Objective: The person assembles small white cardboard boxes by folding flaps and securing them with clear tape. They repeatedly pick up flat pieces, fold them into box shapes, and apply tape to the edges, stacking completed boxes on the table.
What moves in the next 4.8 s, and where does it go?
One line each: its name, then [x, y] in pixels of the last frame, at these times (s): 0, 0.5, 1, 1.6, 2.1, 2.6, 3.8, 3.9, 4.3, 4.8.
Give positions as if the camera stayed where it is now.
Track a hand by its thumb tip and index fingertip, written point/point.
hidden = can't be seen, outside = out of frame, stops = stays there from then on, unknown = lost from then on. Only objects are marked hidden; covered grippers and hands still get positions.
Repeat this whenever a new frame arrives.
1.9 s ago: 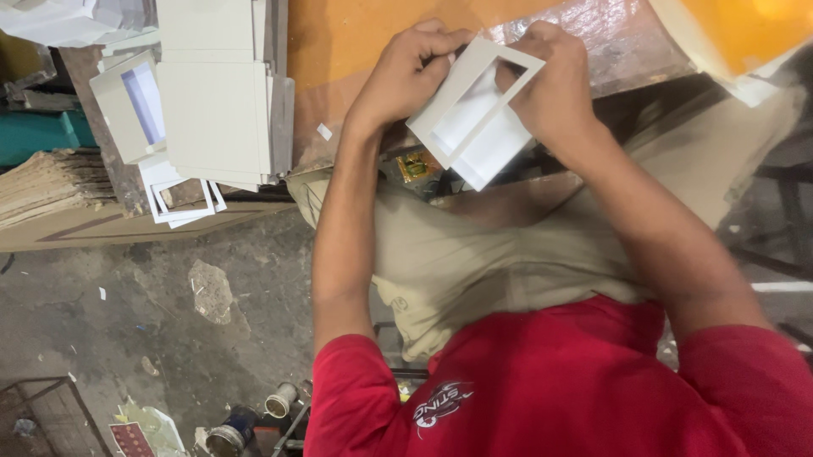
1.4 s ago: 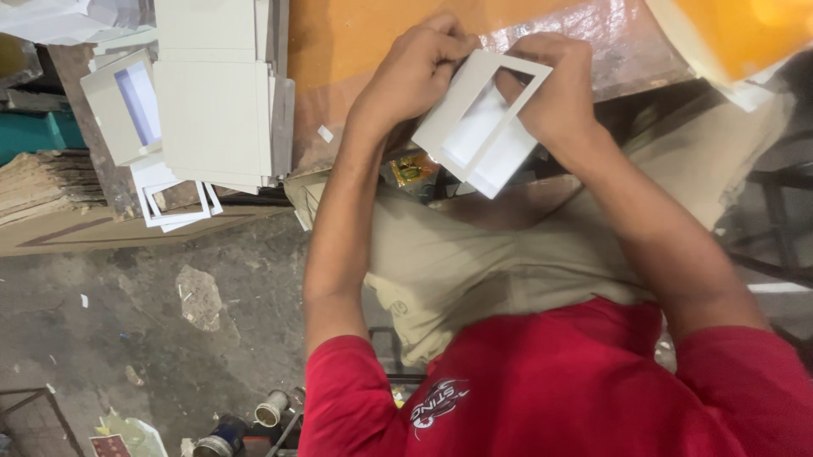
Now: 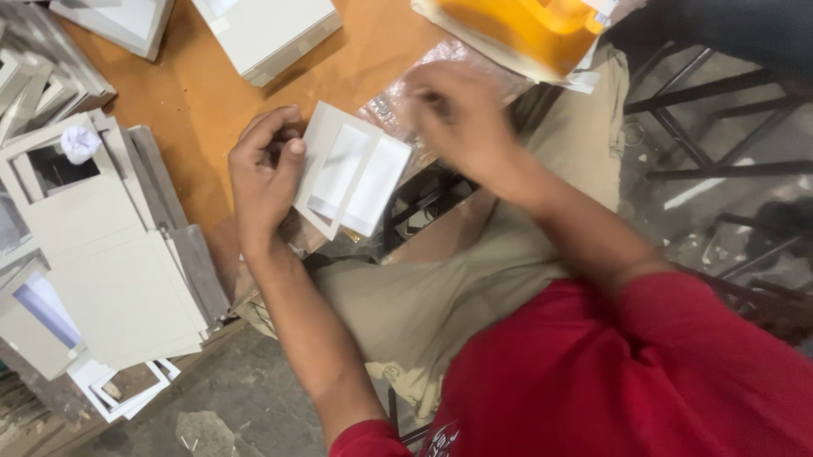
folded white cardboard box with window: [352, 171] [349, 171] [349, 171] [347, 171] [336, 169] [336, 168] [328, 162] stops
small piece of tape: hidden hidden hidden [619, 14] [654, 4] [503, 139] [376, 180] [378, 180] hidden hidden
left hand: [304, 139]/[293, 113] [312, 139]/[299, 118] [312, 135]/[297, 118] [310, 135]/[298, 119] [282, 130]/[273, 117] [387, 203]/[368, 191] [373, 201]/[358, 191] [374, 202]/[360, 193] [371, 207]/[363, 198] [370, 199]/[366, 184]
right hand: [415, 101]/[412, 90] [611, 17]/[615, 22] [625, 22]/[624, 30] [637, 28]/[635, 43] [664, 36]/[658, 22] [514, 138]/[538, 126] [386, 183]/[409, 162] [387, 181]/[410, 162] [384, 178]/[406, 159] [388, 180]/[402, 158]

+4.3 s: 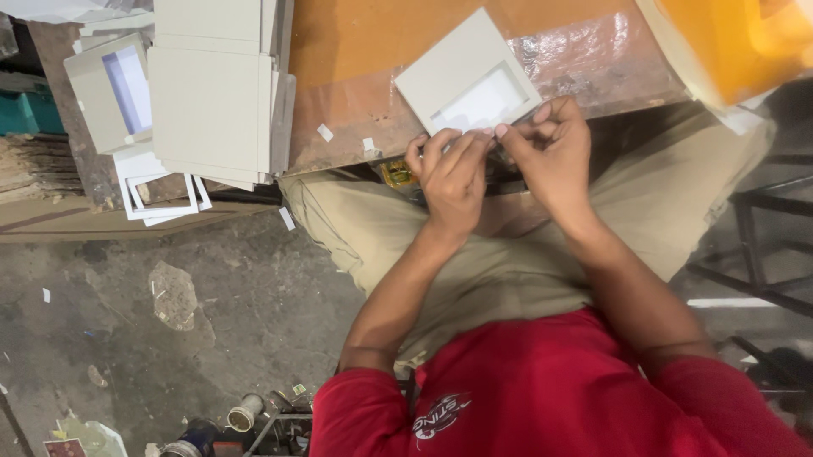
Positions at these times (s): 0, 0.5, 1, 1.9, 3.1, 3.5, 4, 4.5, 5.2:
folded white cardboard box with window: [467, 80] [469, 82] [468, 79] [480, 81] [472, 130] [478, 161] [497, 180] [432, 77] [441, 84]
left hand: [484, 148]/[484, 135] [490, 140]/[494, 123] [487, 142]/[485, 124] [482, 141]/[474, 41] [491, 189]/[452, 108] [494, 221]/[446, 147] [482, 254]/[461, 151] [444, 148]/[400, 51] [446, 159]/[417, 59]
right hand: [505, 128]/[539, 119] [507, 132]/[537, 116] [505, 135]/[536, 116] [505, 129]/[538, 124] [514, 172]/[539, 167] [513, 210]/[534, 184] [636, 135]/[668, 134] [790, 45]/[803, 40] [799, 67]/[808, 62]

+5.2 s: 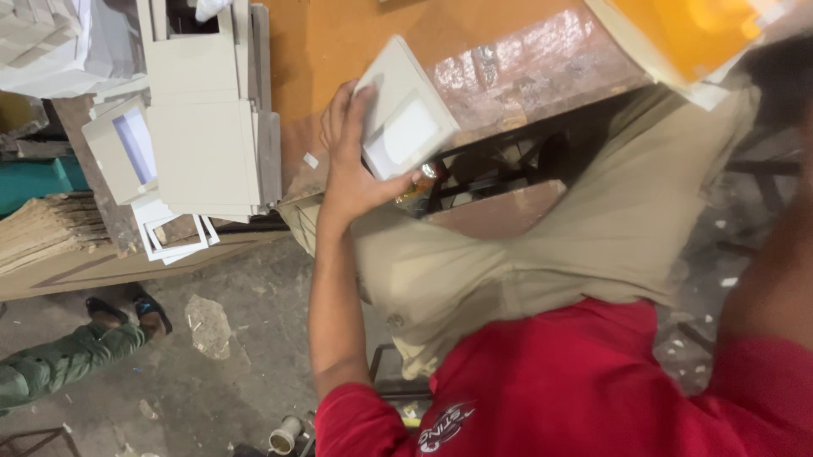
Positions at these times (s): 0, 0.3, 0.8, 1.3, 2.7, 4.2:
folded white cardboard box with window: [404, 109] [392, 106] [383, 105] [385, 92] [401, 82] [494, 111]
small piece of tape: hidden hidden [511, 166] [436, 123] hidden hidden
left hand: [419, 177]/[378, 90] [353, 177]/[360, 94] [431, 141]/[417, 137] [423, 144]/[414, 136] [425, 139]/[338, 62] [408, 171]/[352, 116]
right hand: [748, 52]/[758, 46] [760, 114]/[764, 113] [515, 166]/[539, 109] [440, 115]/[469, 95] [439, 110]/[459, 85] [545, 141]/[563, 110]

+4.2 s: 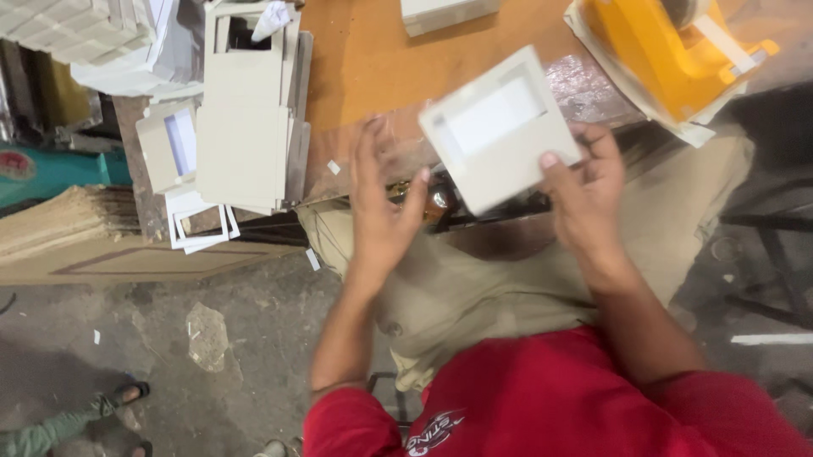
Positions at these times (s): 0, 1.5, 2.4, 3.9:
folded white cardboard box with window: [500, 129] [427, 107] [438, 91] [439, 92]
small piece of tape: hidden [762, 73] [606, 165] hidden
left hand: [421, 173]/[377, 120] [389, 96]/[381, 82] [451, 137]/[391, 74] [449, 141]/[386, 81]
right hand: [544, 157]/[561, 131] [778, 94]/[765, 101] [610, 172]/[609, 176] [463, 125]/[480, 87]

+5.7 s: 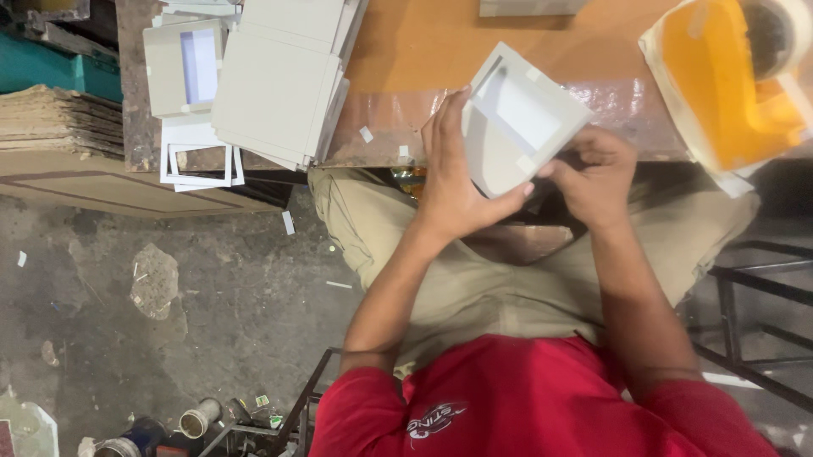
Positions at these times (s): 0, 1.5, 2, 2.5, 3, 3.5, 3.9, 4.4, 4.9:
folded white cardboard box with window: [523, 118] hidden outside outside outside outside hidden hidden hidden
flat white cardboard box blank with window: [282, 66] [282, 66] [282, 58] [263, 56] [267, 38] [491, 85] [499, 89] [493, 86] [491, 91]
right hand: [545, 154]/[556, 140] [472, 215]/[470, 206] [469, 216]/[469, 205] [468, 214]/[468, 205] [469, 212]/[468, 202] [481, 231]/[482, 221] [792, 125]/[795, 109] [787, 104]/[777, 108] [780, 141]/[773, 134]

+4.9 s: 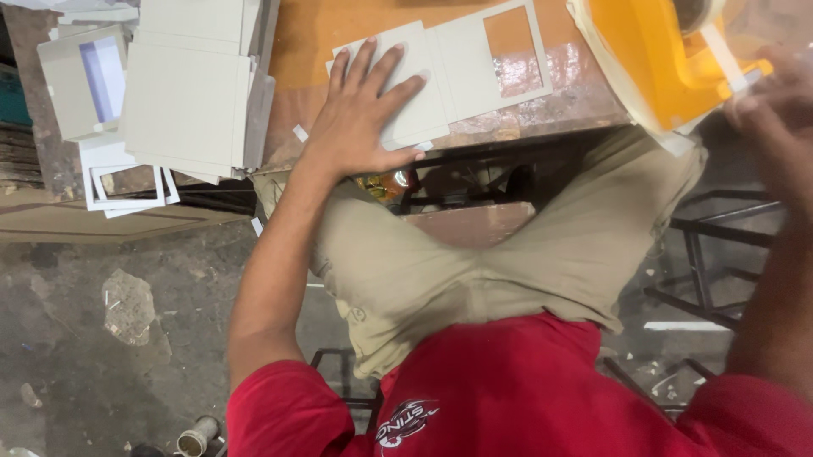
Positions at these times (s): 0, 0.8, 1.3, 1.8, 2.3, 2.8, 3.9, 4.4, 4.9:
flat white cardboard box blank with window: [437, 76] [434, 72] [435, 78] [432, 78] [435, 82] [439, 79] [506, 85] [395, 66] [426, 79]
left hand: [417, 155]/[421, 78] [417, 156]/[420, 78] [416, 161]/[421, 82] [416, 162]/[420, 84] [419, 163]/[422, 85] [429, 158]/[425, 80] [452, 186]/[417, 58] [428, 135]/[439, 136] [466, 99]/[465, 54]
right hand: [741, 96]/[735, 88] [749, 63]/[741, 71] [779, 78]/[757, 85] [775, 89]/[751, 95] [738, 133]/[744, 146] [758, 156]/[792, 168] [512, 142]/[613, 117] [505, 99]/[577, 22] [524, 68]/[540, 17]

